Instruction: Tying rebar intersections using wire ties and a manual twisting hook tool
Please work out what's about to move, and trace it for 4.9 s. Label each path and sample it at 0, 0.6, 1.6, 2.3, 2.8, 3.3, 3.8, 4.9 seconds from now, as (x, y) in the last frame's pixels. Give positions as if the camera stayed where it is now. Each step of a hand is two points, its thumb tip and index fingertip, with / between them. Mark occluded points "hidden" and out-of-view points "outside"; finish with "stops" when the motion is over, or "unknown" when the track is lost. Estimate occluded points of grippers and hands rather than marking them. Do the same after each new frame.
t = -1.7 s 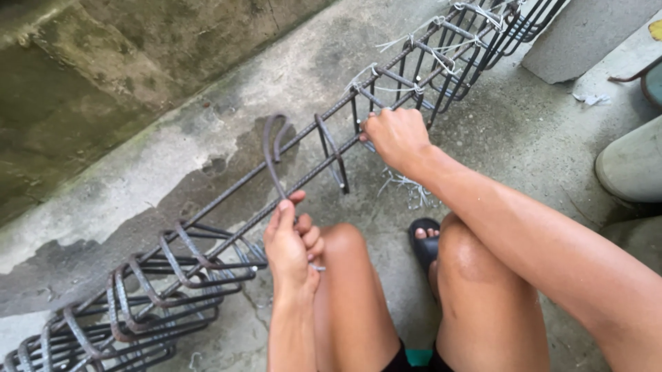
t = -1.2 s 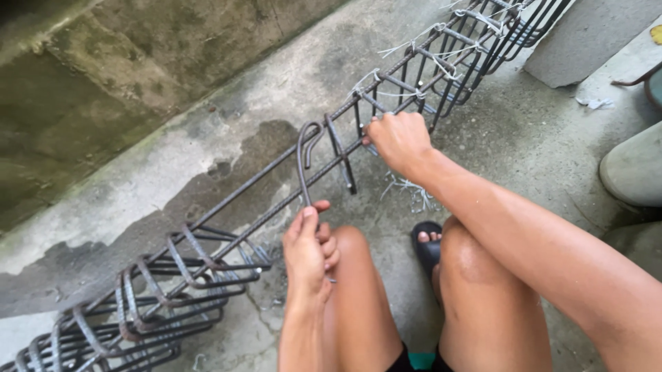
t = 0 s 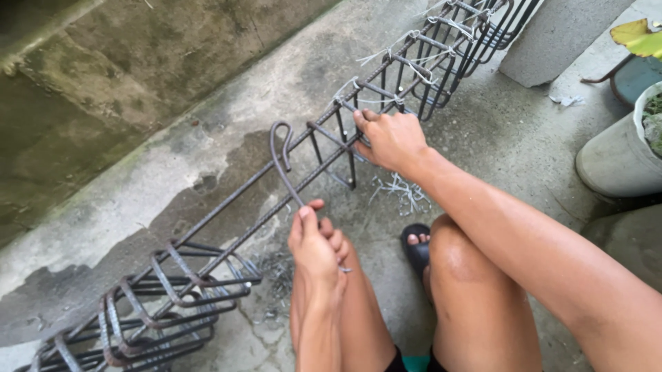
steel rebar twisting hook tool: (298, 199) (294, 198) (289, 291) hidden hidden hidden (223, 63) (308, 43)
thin silver wire tie: hidden hidden hidden hidden hidden (386, 166) (314, 71) (324, 74)
left hand: (304, 210)/(319, 205) (305, 217)/(323, 214) (251, 326)/(328, 303) unknown
right hand: (362, 143)/(357, 116) (369, 136)/(362, 112) (303, 293)/(277, 288) (373, 210)/(371, 208) (375, 194)/(373, 193) (386, 175)/(385, 167) (331, 86)/(328, 54) (329, 64)/(321, 83)

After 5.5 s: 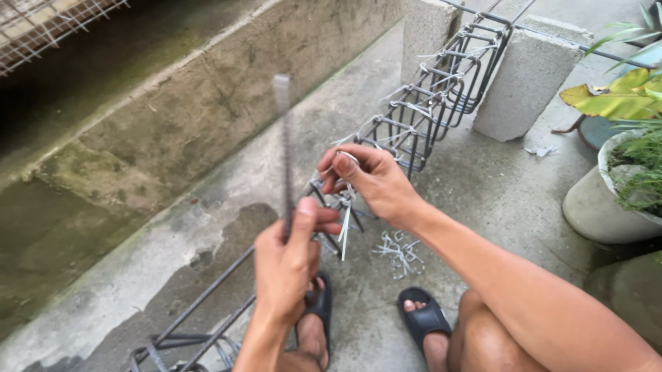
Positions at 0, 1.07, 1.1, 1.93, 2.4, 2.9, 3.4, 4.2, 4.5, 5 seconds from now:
steel rebar twisting hook tool: (288, 196) (329, 201) (330, 201) (317, 209) (318, 210) (303, 190) (305, 197) (336, 220) (309, 204) (312, 215)
thin silver wire tie: (348, 202) (351, 195) (351, 195) (339, 207) (329, 211) (321, 187) (329, 195) (340, 201) (324, 200) (322, 223)
left hand: (309, 209)/(331, 219) (356, 212)/(360, 217) (358, 212)/(361, 216) (327, 235)/(332, 227) (329, 227)/(326, 230) (317, 189)/(312, 205) (320, 199)/(320, 203) (338, 237)/(337, 220) (324, 213)/(321, 218) (322, 235)/(320, 235)
right hand: (338, 164)/(323, 170) (350, 141)/(341, 144) (352, 138)/(342, 144) (353, 192)/(352, 212) (328, 200)/(347, 225) (330, 169)/(332, 203) (337, 160)/(340, 195) (338, 176)/(355, 201) (327, 183)/(346, 214) (324, 206)/(359, 232)

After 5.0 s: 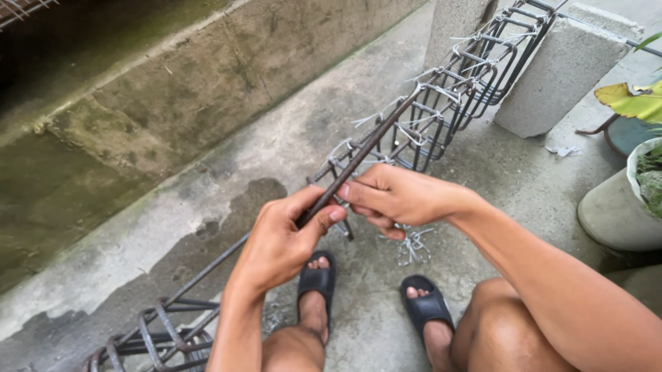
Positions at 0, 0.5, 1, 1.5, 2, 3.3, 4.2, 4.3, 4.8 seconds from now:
steel rebar twisting hook tool: (331, 192) (313, 172) (324, 193) (318, 191) (338, 190) (301, 178) (287, 183) (287, 182) (295, 179)
thin silver wire tie: (340, 202) (335, 171) (348, 193) (351, 185) (355, 184) (314, 181) (300, 175) (301, 174) (314, 176)
left hand: (340, 214)/(338, 213) (330, 184)/(327, 191) (340, 196)/(343, 210) (340, 209)/(338, 180) (350, 206)/(353, 198) (321, 180)/(324, 196) (306, 175)/(312, 189) (306, 176)/(310, 189) (337, 181)/(324, 186)
right hand: (344, 184)/(378, 213) (340, 170)/(351, 196) (353, 179)/(359, 186) (363, 150)/(360, 168) (354, 161)/(351, 169) (341, 199)/(337, 214) (323, 209)/(326, 204) (320, 207)/(326, 203) (326, 209)/(346, 210)

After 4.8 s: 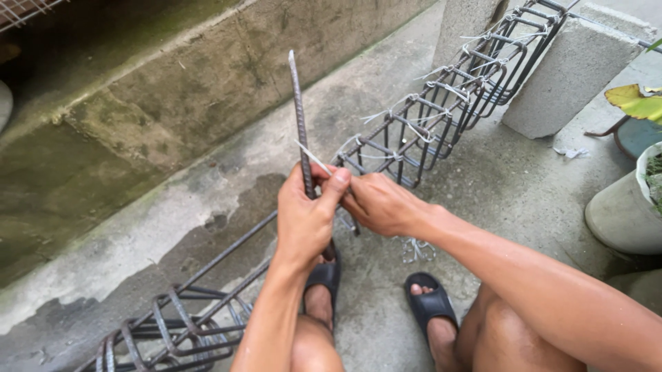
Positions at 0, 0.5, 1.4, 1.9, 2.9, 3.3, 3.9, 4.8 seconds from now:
steel rebar twisting hook tool: (306, 170) (306, 181) (294, 204) (263, 217) (298, 235) (303, 233) (305, 245) hidden
thin silver wire tie: (325, 168) (339, 176) (397, 106) (378, 122) (354, 180) (351, 177) (348, 200) (344, 200)
left hand: (348, 173)/(335, 179) (331, 173)/(327, 180) (292, 233)/(287, 196) (266, 235)/(265, 218) (301, 251)/(295, 234) (304, 252)/(299, 235) (305, 260)/(300, 242) (323, 192)/(313, 223)
right hand: (336, 201)/(356, 203) (352, 168)/(349, 179) (408, 111)/(392, 122) (383, 136)/(366, 125) (352, 191)/(352, 194) (348, 184)/(348, 180) (359, 218)/(352, 215) (351, 227)/(349, 221)

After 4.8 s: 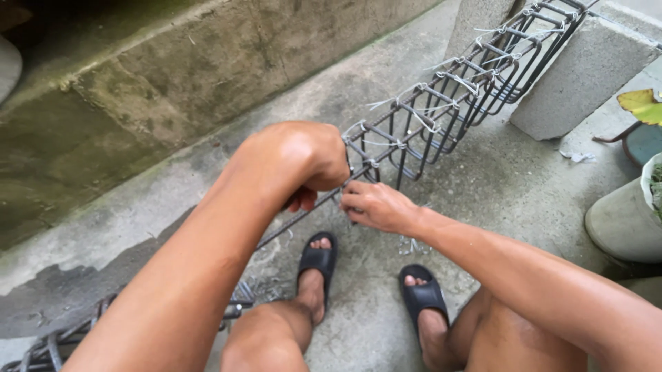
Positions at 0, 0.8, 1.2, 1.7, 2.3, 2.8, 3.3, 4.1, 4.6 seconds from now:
steel rebar twisting hook tool: hidden (323, 206) (316, 234) (324, 242) (292, 216) (316, 250) (355, 270) (364, 272) (366, 270)
left hand: (320, 174)/(308, 204) (321, 246)/(303, 232) (316, 271)/(301, 254) (320, 284)/(307, 247) (283, 229)/(284, 230) (315, 272)/(305, 257) (372, 294)/(353, 272) (359, 281)/(374, 268) (373, 285)/(381, 279)
right hand: (349, 215)/(348, 209) (347, 207)/(348, 201) (341, 192)/(347, 194) (340, 175)/(344, 179) (343, 184)/(344, 186) (341, 181)/(345, 184) (344, 183)/(347, 184) (351, 169)/(341, 174) (337, 199)/(343, 204)

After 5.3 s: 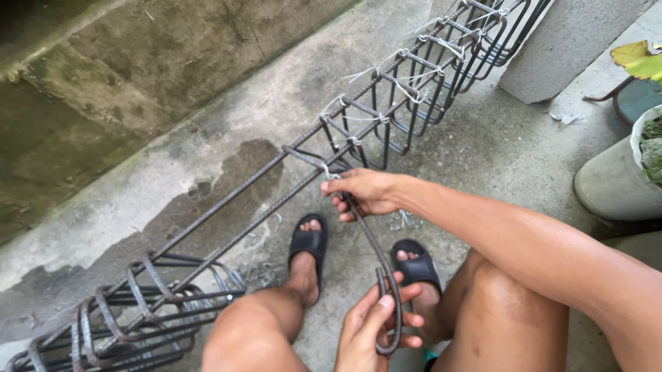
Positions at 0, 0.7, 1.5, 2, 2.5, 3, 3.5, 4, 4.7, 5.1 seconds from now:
steel rebar twisting hook tool: (378, 253) (372, 261) (383, 248) (375, 257) (371, 253) (387, 251) (385, 241) (352, 207) (338, 196) (336, 195)
left hand: (387, 302)/(398, 279) (391, 306)/(383, 281) (382, 288)/(413, 289) (381, 300)/(372, 270) (404, 334)/(394, 325) (412, 330)/(416, 318) (420, 320)/(414, 263) (386, 259)/(376, 192) (379, 246)/(357, 187) (378, 246)/(356, 180)
right hand: (326, 187)/(329, 195) (330, 190)/(331, 195) (325, 190)/(326, 201) (328, 191)/(329, 201) (328, 192)/(329, 201) (325, 187)/(327, 203) (350, 190)/(346, 177) (341, 186)/(337, 175) (332, 195)/(347, 175) (323, 191)/(345, 176)

